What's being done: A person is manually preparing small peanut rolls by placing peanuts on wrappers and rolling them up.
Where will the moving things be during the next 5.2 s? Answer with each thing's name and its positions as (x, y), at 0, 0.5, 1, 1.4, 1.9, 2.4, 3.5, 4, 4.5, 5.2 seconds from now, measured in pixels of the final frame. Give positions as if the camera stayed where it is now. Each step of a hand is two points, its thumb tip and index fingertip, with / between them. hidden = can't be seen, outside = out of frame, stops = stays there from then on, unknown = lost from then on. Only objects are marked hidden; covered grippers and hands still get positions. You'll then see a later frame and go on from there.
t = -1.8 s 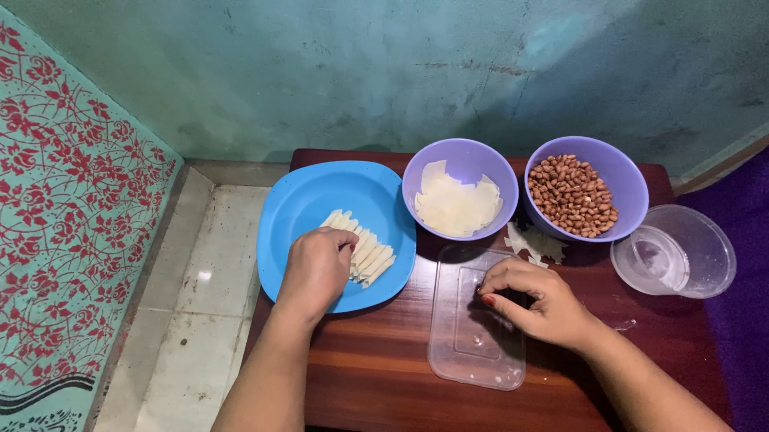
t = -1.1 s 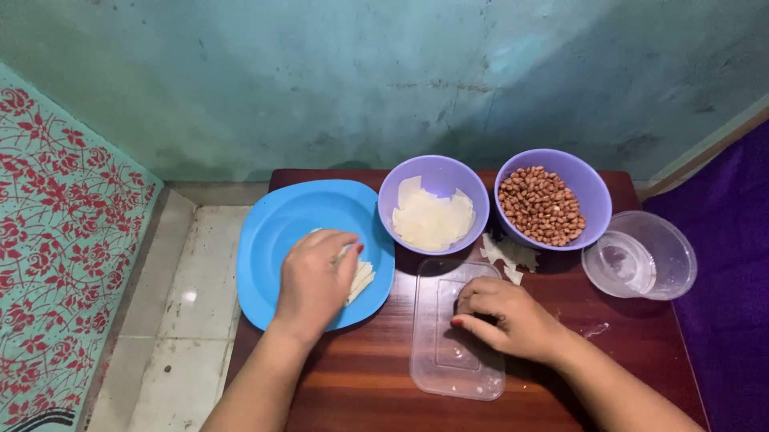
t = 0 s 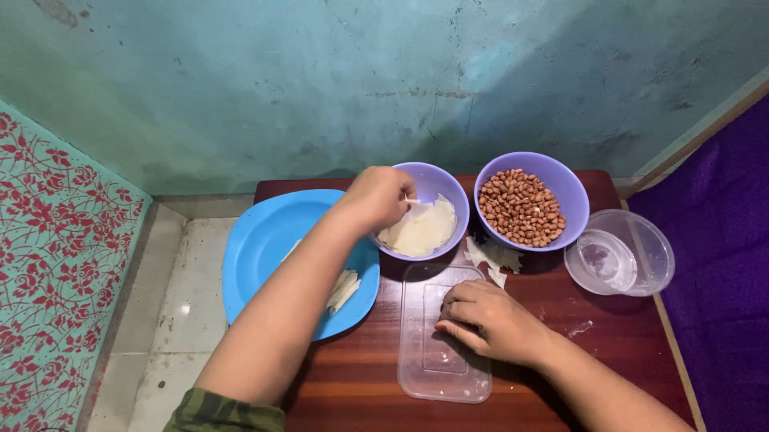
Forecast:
thin white pastry wrapper: (411, 206) (432, 296) (446, 331) (449, 334) (431, 322) (442, 332) (446, 325) (449, 325) (450, 324) (454, 330)
left hand: (399, 207)/(407, 203) (418, 293)/(436, 259) (431, 322)/(442, 302) (429, 324)/(431, 322) (423, 325)/(414, 332) (427, 325)/(428, 331) (435, 368)/(428, 335) (436, 335)/(434, 324) (443, 328)/(442, 321) (443, 325)/(440, 318)
right hand: (442, 327)/(450, 325) (449, 321)/(447, 269) (464, 327)/(448, 296) (473, 317)/(454, 314) (482, 308)/(457, 316) (480, 313)/(458, 323) (482, 317)/(452, 298) (477, 316)/(453, 299) (571, 258)/(543, 230) (527, 194)/(514, 185)

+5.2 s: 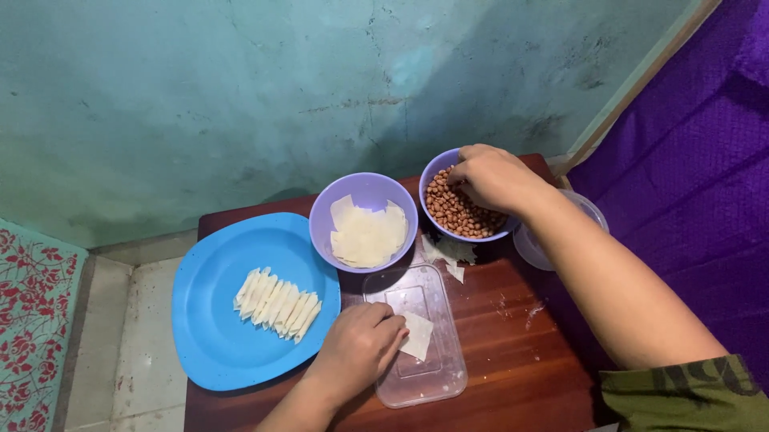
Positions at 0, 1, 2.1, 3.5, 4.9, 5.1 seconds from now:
pinch of peanuts: (454, 182) (412, 347) hidden hidden hidden hidden
left hand: (404, 333)/(401, 326) (394, 347)/(393, 349) (410, 344)/(403, 348) (406, 348)/(394, 362) (401, 344)/(403, 346) (398, 345)/(401, 346)
right hand: (465, 188)/(452, 181) (418, 347)/(421, 346) (424, 352)/(420, 344) (420, 353)/(420, 347) stops

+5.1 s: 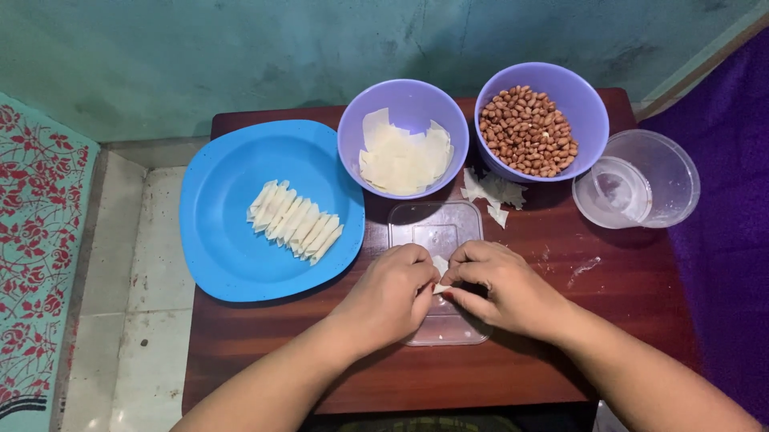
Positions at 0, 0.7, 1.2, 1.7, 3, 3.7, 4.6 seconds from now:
right hand: (450, 295)/(451, 287) (451, 287)/(451, 281) (451, 288)/(454, 284) (452, 287)/(454, 283) (459, 285)/(451, 279) (494, 259)/(484, 245) (527, 264)/(503, 257)

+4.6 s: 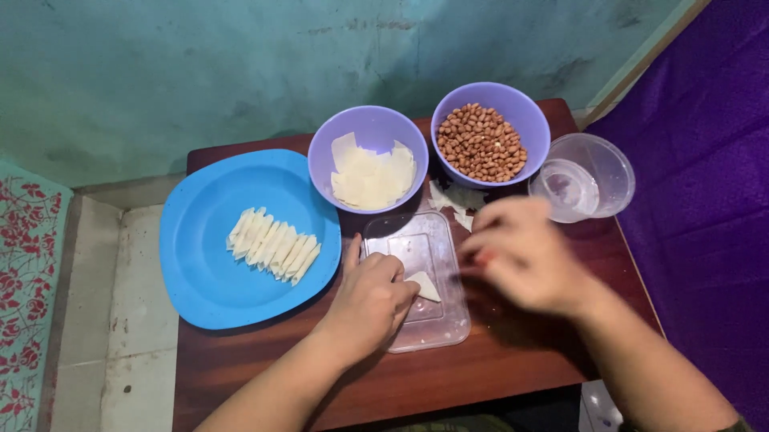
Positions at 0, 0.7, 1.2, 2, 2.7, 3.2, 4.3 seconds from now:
right hand: (489, 264)/(468, 260) (452, 302)/(423, 272) (447, 305)/(423, 277) (451, 310)/(429, 282) (450, 303)/(426, 266) (458, 303)/(432, 271) (433, 293)/(432, 286)

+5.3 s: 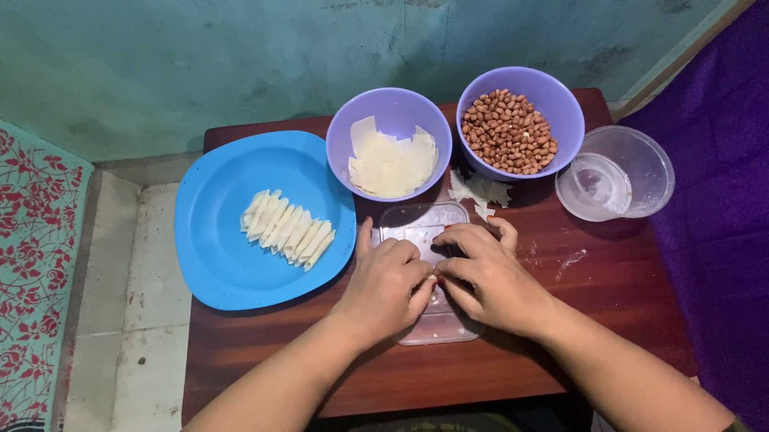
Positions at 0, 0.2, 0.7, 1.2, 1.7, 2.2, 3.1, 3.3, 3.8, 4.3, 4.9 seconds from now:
thin white pastry wrapper: (434, 277) (434, 277) (432, 280) (429, 281) (447, 266) (444, 278) (452, 274) (455, 271) (444, 271) (437, 275) (446, 270)
left hand: (432, 280)/(428, 272) (432, 281)/(425, 274) (432, 285)/(426, 276) (431, 285)/(423, 277) (432, 280)/(437, 279) (435, 284)/(439, 290) (437, 292)/(442, 266) (439, 290)/(444, 276) (432, 289)/(440, 270) (429, 289)/(432, 277) (427, 289)/(433, 280)
right hand: (445, 279)/(441, 272) (444, 284)/(442, 275) (442, 285)/(442, 277) (447, 280)/(439, 273) (442, 304)/(438, 246) (439, 292)/(439, 279) (453, 289)/(446, 276) (452, 286)/(447, 273) (455, 284)/(446, 263) (451, 284)/(445, 266) (448, 281)/(444, 269)

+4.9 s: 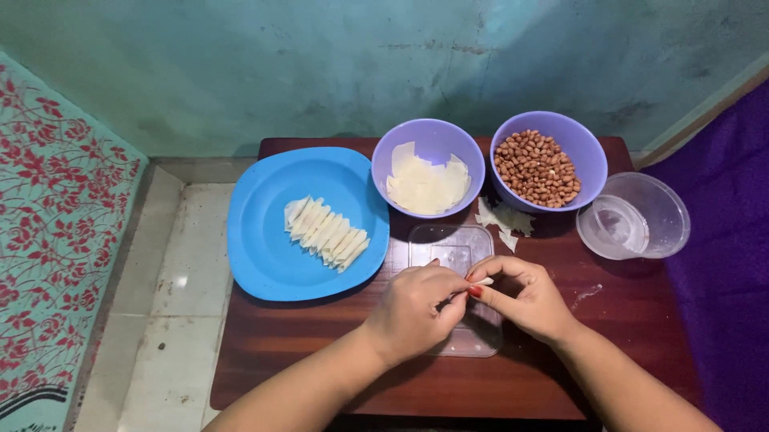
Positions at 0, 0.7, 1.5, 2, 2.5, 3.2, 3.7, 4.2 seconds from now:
thin white pastry wrapper: (476, 284) (301, 229) (303, 223) stops
loosely wrapped peanut roll: (296, 212) (296, 212) (296, 212) (296, 212) (296, 212) (296, 212) (296, 214) (274, 197)
left hand: (461, 296)/(467, 288) (305, 234)/(302, 226) (309, 239)/(311, 239) (309, 239)/(313, 234) (306, 236)/(314, 231) (287, 215)/(284, 213) (286, 216)/(288, 220) (270, 202)/(267, 201)
right hand: (476, 295)/(472, 284) (473, 302)/(466, 284) (472, 310)/(463, 295) (470, 308)/(461, 296) stops

